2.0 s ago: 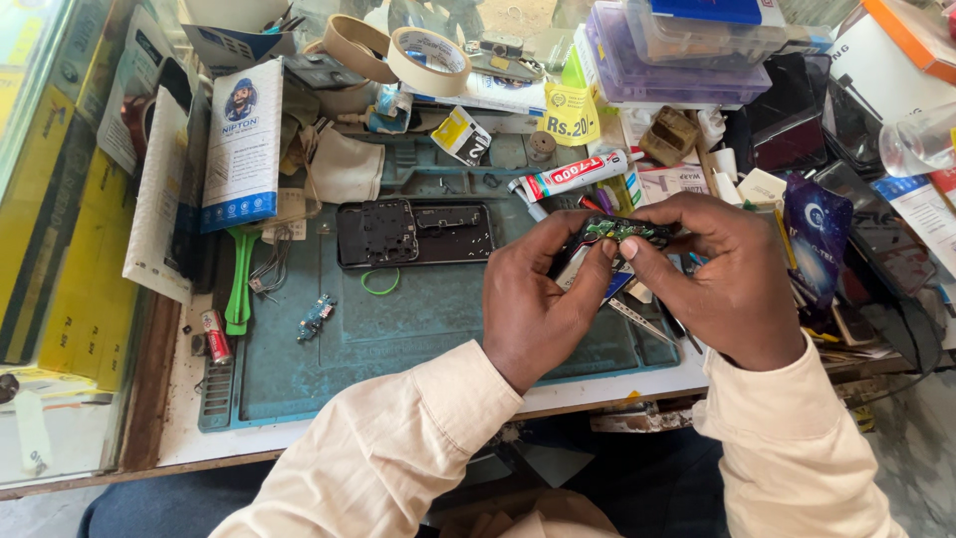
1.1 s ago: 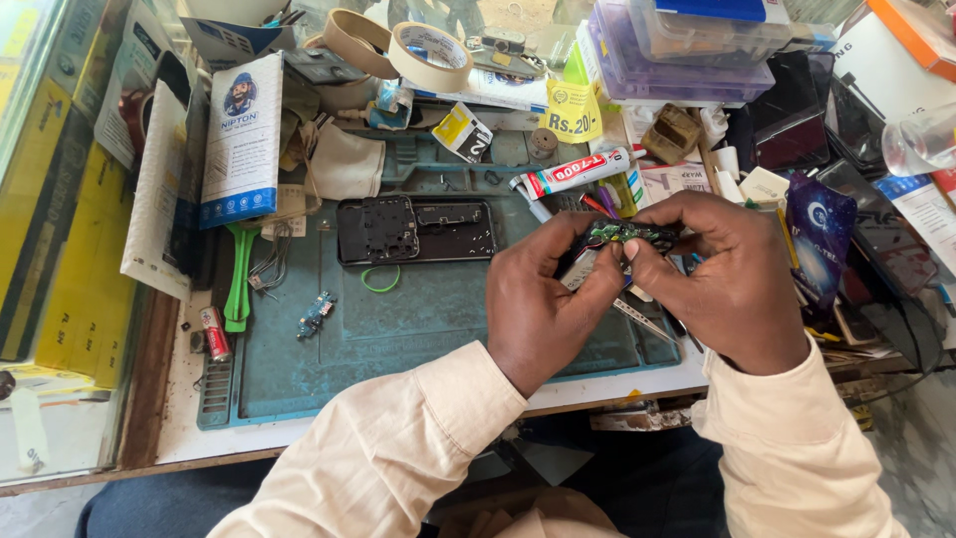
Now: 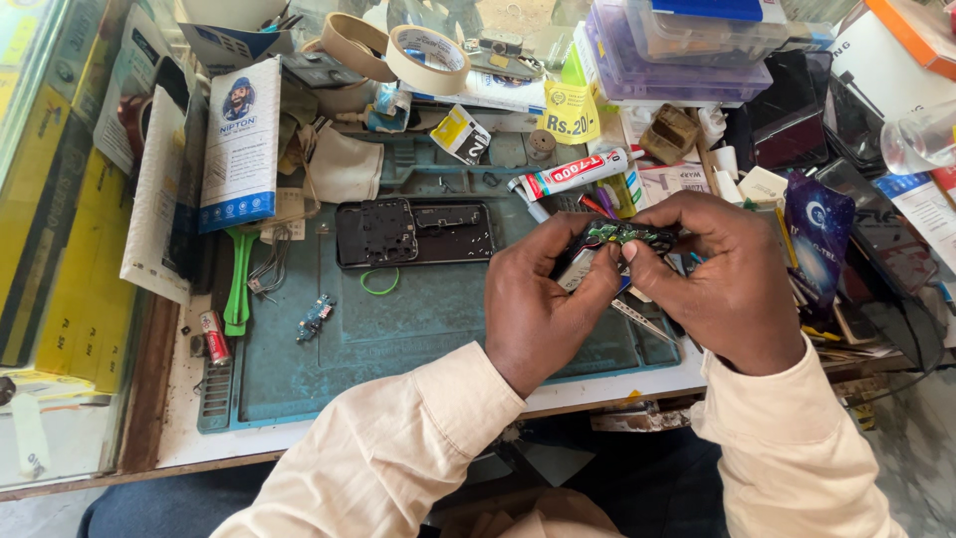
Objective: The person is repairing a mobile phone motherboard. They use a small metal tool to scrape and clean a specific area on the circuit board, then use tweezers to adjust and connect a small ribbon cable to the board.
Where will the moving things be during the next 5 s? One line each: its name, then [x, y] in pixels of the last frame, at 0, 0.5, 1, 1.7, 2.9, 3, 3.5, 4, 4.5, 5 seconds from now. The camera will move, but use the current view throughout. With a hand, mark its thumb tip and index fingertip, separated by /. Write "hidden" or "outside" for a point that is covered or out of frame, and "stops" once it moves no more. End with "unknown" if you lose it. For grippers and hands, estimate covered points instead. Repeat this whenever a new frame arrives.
opened phone with green circuit board: [612, 253] [615, 252] [616, 253] [617, 255] [612, 255] [614, 253] [613, 255] [618, 260] [639, 263] [632, 262]
left hand: [613, 250]/[606, 231] [612, 248]/[606, 231] [615, 252]/[605, 230] [619, 256]/[608, 238] [609, 248]/[605, 222] [607, 248]/[605, 224] [611, 246]/[606, 227] [610, 248]/[611, 232] [636, 267]/[628, 247] [631, 260]/[625, 246]
right hand: [629, 251]/[635, 230] [629, 248]/[635, 230] [632, 251]/[636, 231] [633, 254]/[635, 234] [631, 248]/[626, 216] [630, 244]/[625, 215] [631, 242]/[635, 225] [635, 247]/[640, 225] [649, 262]/[648, 234] [641, 254]/[639, 231]

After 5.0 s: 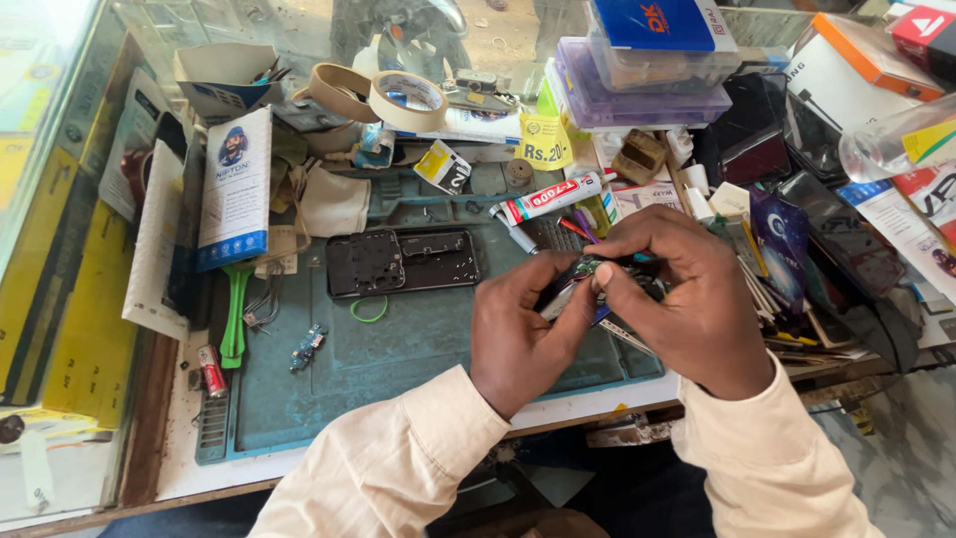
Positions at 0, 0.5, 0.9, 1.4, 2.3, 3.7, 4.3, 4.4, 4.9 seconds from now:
left hand: [593, 282]/[588, 268] [595, 278]/[589, 260] [578, 268]/[581, 262] [573, 259]/[581, 258] [578, 274]/[580, 254] [583, 277]/[576, 254] [581, 275]/[577, 253] [580, 272]/[580, 248] [587, 279]/[587, 255]
right hand: [602, 276]/[599, 254] [606, 268]/[597, 247] [603, 273]/[595, 254] [597, 269]/[592, 247] [602, 264]/[593, 239] [604, 263]/[605, 255] [603, 263]/[615, 247] [605, 265]/[623, 235] [610, 273]/[606, 247]

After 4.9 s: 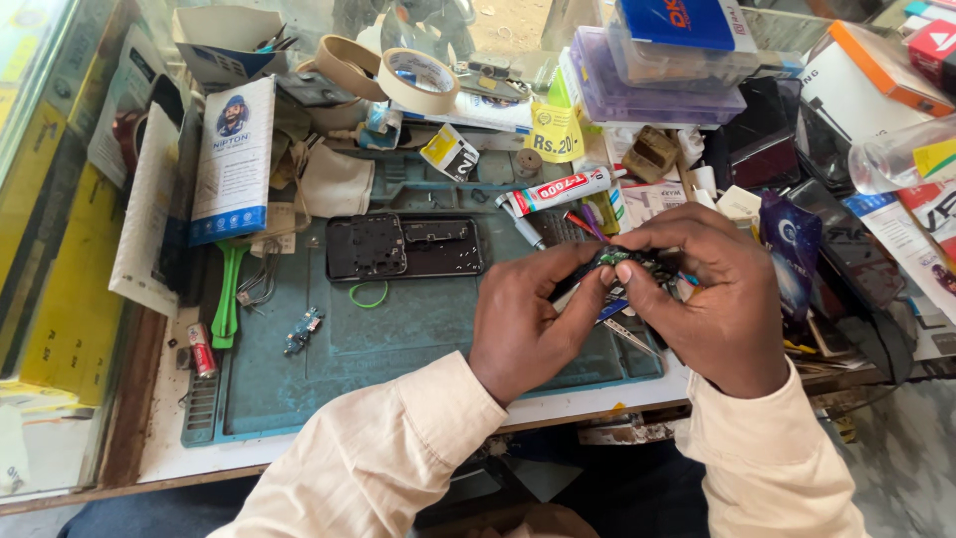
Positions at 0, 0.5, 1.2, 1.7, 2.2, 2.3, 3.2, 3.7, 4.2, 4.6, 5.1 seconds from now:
left hand: [607, 275]/[607, 250] [615, 289]/[618, 255] [615, 283]/[615, 262] [621, 285]/[616, 269] [606, 281]/[607, 261] [605, 279]/[607, 261] [604, 278]/[600, 261] [609, 281]/[604, 265] [596, 272]/[593, 256] [590, 267]/[593, 253] [588, 267]/[596, 259]
right hand: [628, 270]/[627, 244] [639, 287]/[640, 256] [639, 283]/[638, 253] [638, 284]/[640, 256] [627, 275]/[627, 248] [625, 274]/[625, 247] [623, 274]/[620, 245] [624, 277]/[623, 253] [617, 269]/[615, 239] [616, 275]/[616, 236] [609, 271]/[611, 239]

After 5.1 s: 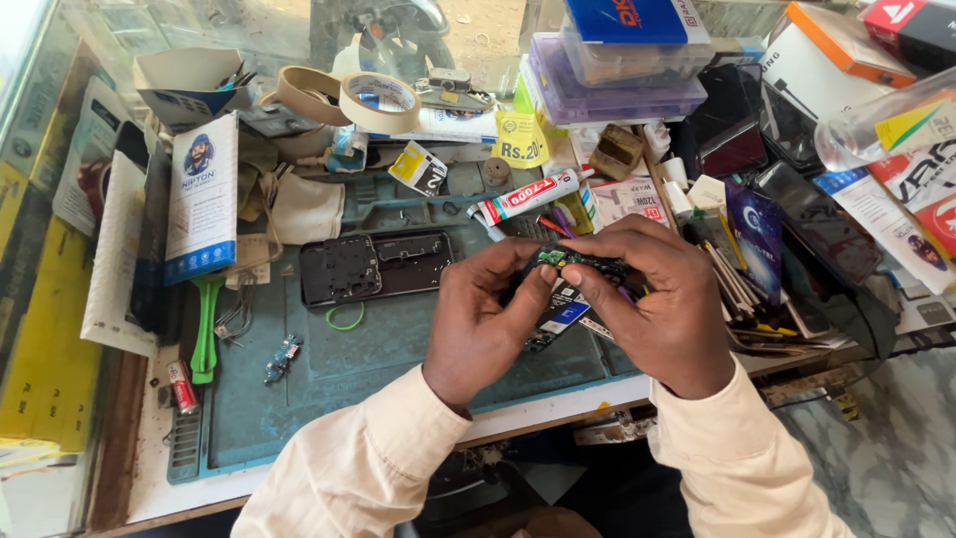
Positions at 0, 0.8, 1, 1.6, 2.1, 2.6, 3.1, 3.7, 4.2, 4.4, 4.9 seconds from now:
right hand: [570, 274]/[569, 243] [573, 274]/[571, 244] [576, 272]/[576, 246] [580, 275]/[580, 243] [580, 272]/[578, 246] [576, 278]/[573, 250] [579, 279]/[577, 254] [584, 282]/[583, 257] [585, 276]/[591, 256] stops

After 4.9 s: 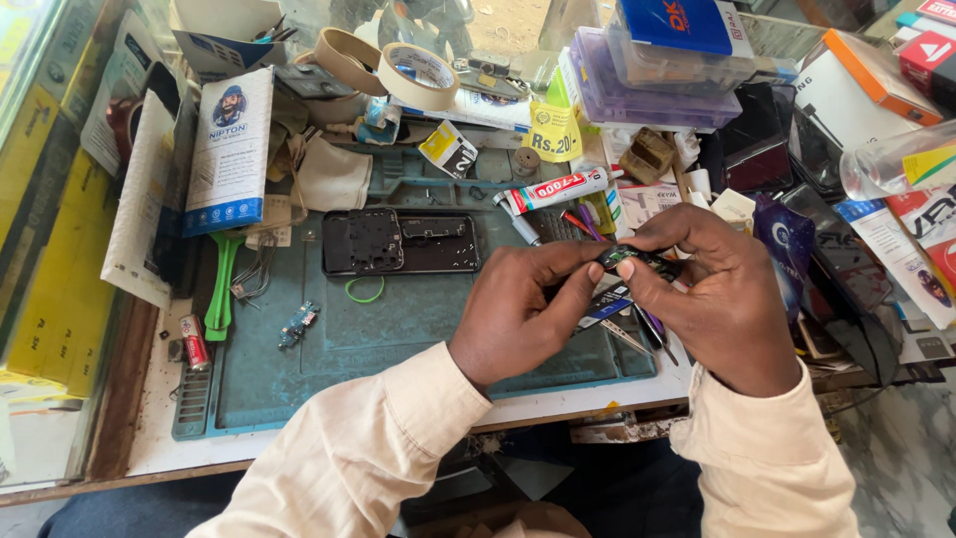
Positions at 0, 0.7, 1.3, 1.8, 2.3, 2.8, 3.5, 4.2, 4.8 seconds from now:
left hand: [592, 271]/[605, 258] [611, 277]/[610, 254] [610, 281]/[610, 251] [612, 283]/[614, 258] [607, 275]/[608, 253] [611, 276]/[608, 252] [602, 271]/[604, 250] [592, 256]/[594, 239] [597, 256]/[593, 244]
right hand: [623, 271]/[633, 252] [636, 271]/[634, 243] [638, 271]/[636, 242] [637, 271]/[636, 246] [634, 267]/[632, 239] [634, 265]/[633, 239] [625, 262]/[632, 237] [630, 268]/[623, 228] [626, 272]/[619, 228]

